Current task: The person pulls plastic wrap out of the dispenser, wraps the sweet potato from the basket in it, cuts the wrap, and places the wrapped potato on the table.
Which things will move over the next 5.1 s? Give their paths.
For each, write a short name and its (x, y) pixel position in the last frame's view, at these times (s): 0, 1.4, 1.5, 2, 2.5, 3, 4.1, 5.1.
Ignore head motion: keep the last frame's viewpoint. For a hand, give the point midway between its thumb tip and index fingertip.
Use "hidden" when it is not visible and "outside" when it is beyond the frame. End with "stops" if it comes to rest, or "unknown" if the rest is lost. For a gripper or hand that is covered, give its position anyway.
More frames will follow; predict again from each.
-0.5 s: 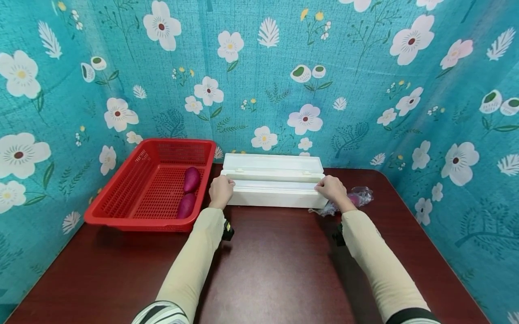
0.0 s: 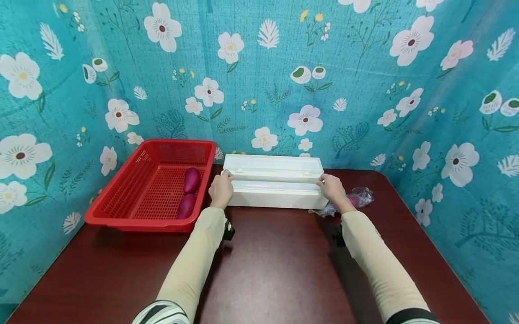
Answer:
clear plastic wrap sheet: hidden (274, 180) (274, 180) (274, 175) (275, 169) (276, 165) (277, 154) (277, 143)
left hand: (236, 179) (235, 174) (235, 173) (234, 163) (235, 155) (233, 146) (230, 122) (227, 102)
right hand: (322, 183) (323, 179) (323, 178) (324, 170) (326, 162) (329, 153) (337, 129) (343, 109)

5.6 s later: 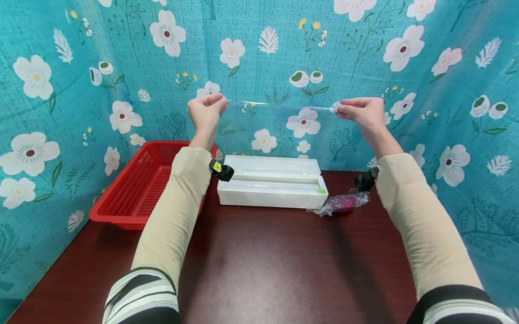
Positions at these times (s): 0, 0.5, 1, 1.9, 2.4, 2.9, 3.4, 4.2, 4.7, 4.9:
clear plastic wrap sheet: (277, 139) (277, 138) (280, 146) (279, 189) (279, 217) (281, 241) (278, 254) (274, 251) stops
left hand: (229, 95) (227, 93) (224, 103) (208, 175) (210, 216) (220, 256) (228, 277) (227, 284) stops
right hand: (344, 103) (351, 102) (356, 113) (373, 194) (368, 229) (354, 266) (339, 285) (327, 292) stops

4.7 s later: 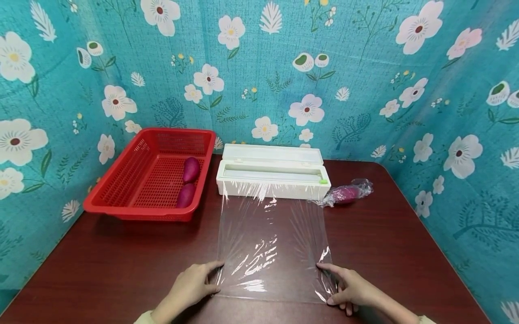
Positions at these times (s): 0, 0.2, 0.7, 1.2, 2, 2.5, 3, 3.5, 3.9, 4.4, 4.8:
left hand: (225, 277) (225, 277) (220, 269) (209, 237) (191, 165) (186, 127) (186, 137) (186, 146) (184, 155) (187, 162) (189, 164)

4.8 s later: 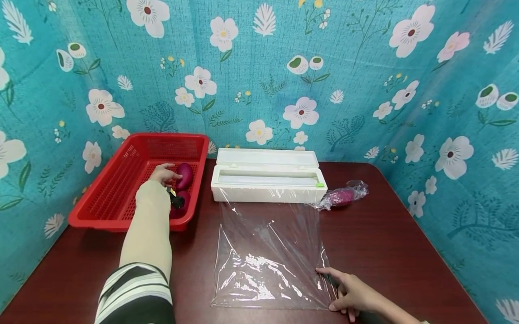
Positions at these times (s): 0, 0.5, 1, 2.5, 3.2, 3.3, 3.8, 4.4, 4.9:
purple sweet potato: (184, 176) (187, 175) (187, 175) (183, 145) (225, 160) (236, 173) (271, 224) (282, 252) (282, 257)
left hand: (182, 171) (185, 173) (187, 174) (179, 143) (220, 160) (232, 171) (268, 220) (279, 247) (280, 252)

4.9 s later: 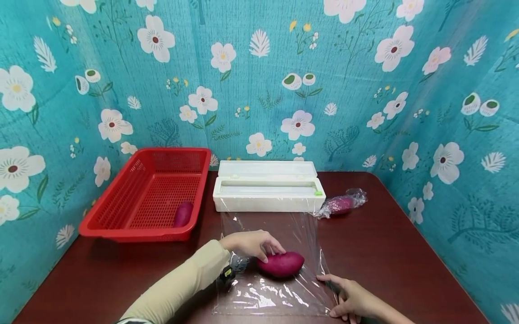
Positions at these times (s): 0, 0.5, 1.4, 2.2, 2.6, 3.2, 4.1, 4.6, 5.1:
clear plastic wrap sheet: (271, 257) (271, 257) (271, 258) (270, 256) (271, 256) (270, 255) (271, 246) (271, 242) (271, 242)
left hand: (280, 259) (279, 257) (234, 269) (225, 296) (225, 304) (220, 305) (230, 280) (232, 272) (232, 270)
right hand: (327, 297) (328, 297) (328, 294) (328, 293) (327, 293) (332, 294) (341, 291) (341, 287) (343, 287)

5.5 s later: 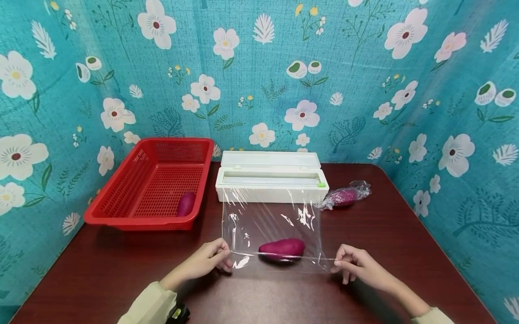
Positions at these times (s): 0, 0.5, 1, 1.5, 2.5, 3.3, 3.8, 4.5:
clear plastic wrap sheet: (272, 233) (273, 233) (272, 232) (274, 231) (275, 228) (276, 227) (274, 225) (273, 221)
purple sweet potato: (282, 249) (282, 249) (282, 249) (281, 249) (283, 245) (282, 243) (282, 239) (280, 234)
left hand: (234, 255) (232, 249) (233, 247) (234, 243) (244, 242) (247, 252) (245, 246) (244, 234)
right hand: (343, 265) (337, 258) (337, 253) (332, 247) (322, 245) (317, 254) (318, 250) (317, 237)

